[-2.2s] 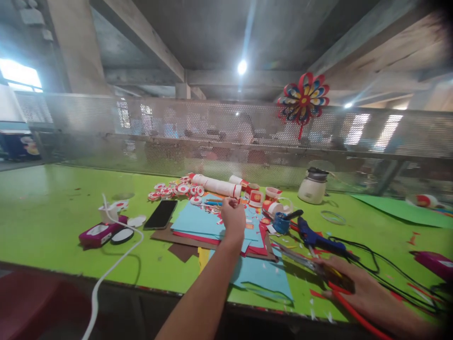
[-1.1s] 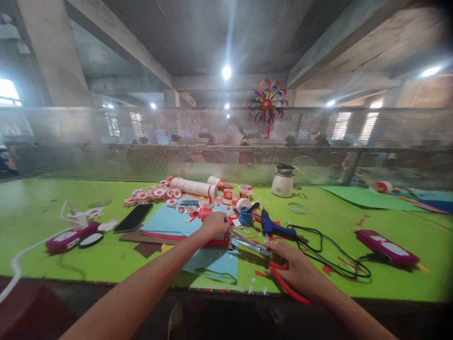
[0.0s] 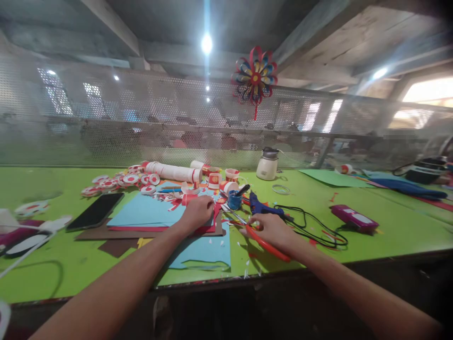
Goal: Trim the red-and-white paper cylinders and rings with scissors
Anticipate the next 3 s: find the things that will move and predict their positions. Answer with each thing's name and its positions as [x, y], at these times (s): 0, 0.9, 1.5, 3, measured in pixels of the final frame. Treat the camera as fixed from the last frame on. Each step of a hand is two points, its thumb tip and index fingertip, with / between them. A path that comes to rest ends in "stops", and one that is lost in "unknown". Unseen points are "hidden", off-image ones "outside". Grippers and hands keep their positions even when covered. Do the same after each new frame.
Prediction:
blue hot glue gun: [260, 207] [260, 207] [260, 207] [264, 193]
left hand: [211, 204]/[213, 209] [214, 213]/[216, 215] stops
right hand: [243, 229]/[249, 227] [250, 229]/[252, 223] [250, 239]/[247, 232] [271, 197]/[269, 192]

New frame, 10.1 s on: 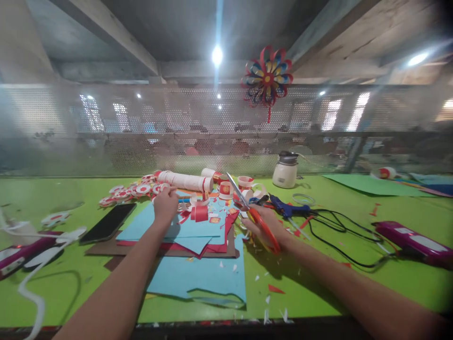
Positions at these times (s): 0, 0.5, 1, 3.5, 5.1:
red and yellow handled scissors: [252, 212] [246, 220] [248, 218] [251, 253] [251, 253]
red-and-white paper cup with yellow label: [211, 175] [211, 175] [211, 175] hidden [231, 224]
left hand: [173, 193]/[177, 188] [183, 193]/[186, 186] [218, 223]/[219, 220] [198, 190]/[202, 185] [191, 178]/[194, 183]

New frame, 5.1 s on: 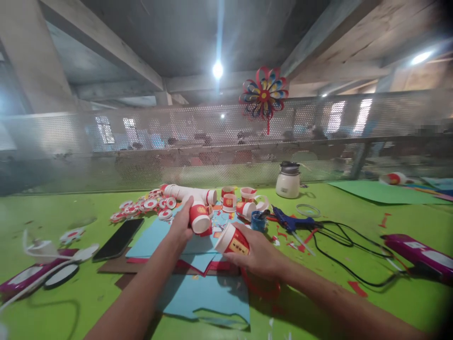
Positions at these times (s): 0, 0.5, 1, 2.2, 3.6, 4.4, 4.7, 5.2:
red and yellow handled scissors: [258, 277] [258, 277] hidden [246, 254] [254, 228] [254, 235] [254, 235] [253, 231]
red-and-white paper cup with yellow label: [234, 241] [241, 251] [244, 238] [194, 195] [202, 200] [214, 205] [213, 205] [216, 202]
red-and-white paper cup: [200, 218] hidden hidden [211, 201] stops
right hand: [228, 258]/[228, 230] [239, 274]/[234, 228] [239, 256]/[242, 219] [269, 277]/[243, 248] [242, 237]/[246, 232] [250, 223]/[251, 251] [248, 223]/[246, 250] [252, 220]/[245, 242]

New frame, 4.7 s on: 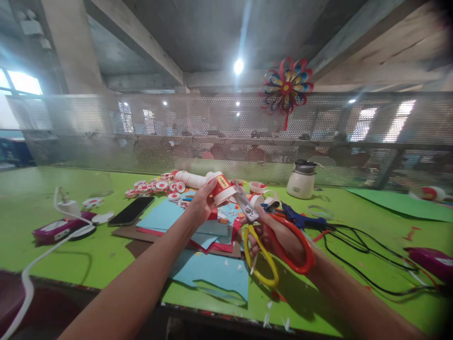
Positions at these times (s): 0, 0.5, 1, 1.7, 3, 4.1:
red and yellow handled scissors: [259, 226] [260, 222] [253, 224] [254, 232] [256, 231] [273, 211]
red-and-white paper cup with yellow label: [222, 188] [225, 184] [219, 184] [221, 183] [205, 180] [248, 210]
left hand: [216, 180]/[222, 178] [220, 185]/[225, 182] [222, 183]/[226, 179] [218, 182]/[222, 175] [200, 176]/[205, 171] [246, 197]/[252, 198]
right hand: [256, 206]/[251, 230] [261, 204]/[250, 224] [244, 226]/[244, 232] [241, 233]/[243, 225] [241, 234]/[245, 232] [259, 211]/[262, 199]

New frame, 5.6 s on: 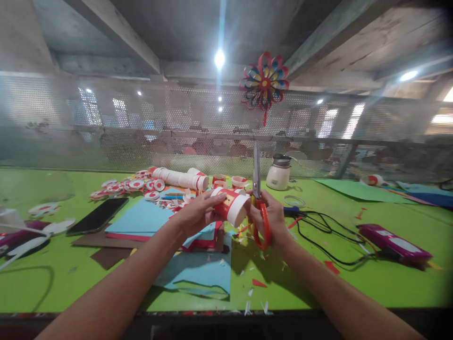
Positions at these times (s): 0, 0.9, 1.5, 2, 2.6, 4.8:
red and yellow handled scissors: [258, 198] [262, 201] [252, 206] [251, 205] [239, 218] [234, 224]
red-and-white paper cup with yellow label: [231, 205] [232, 214] [231, 217] [232, 214] hidden hidden
left hand: [225, 195]/[232, 196] [221, 225]/[228, 195] [224, 200]/[237, 204] [229, 199]/[233, 202] unknown
right hand: [243, 201]/[247, 195] [244, 208]/[246, 192] [248, 210]/[244, 196] [247, 207]/[243, 193] [227, 225]/[225, 216] [223, 226]/[222, 236]

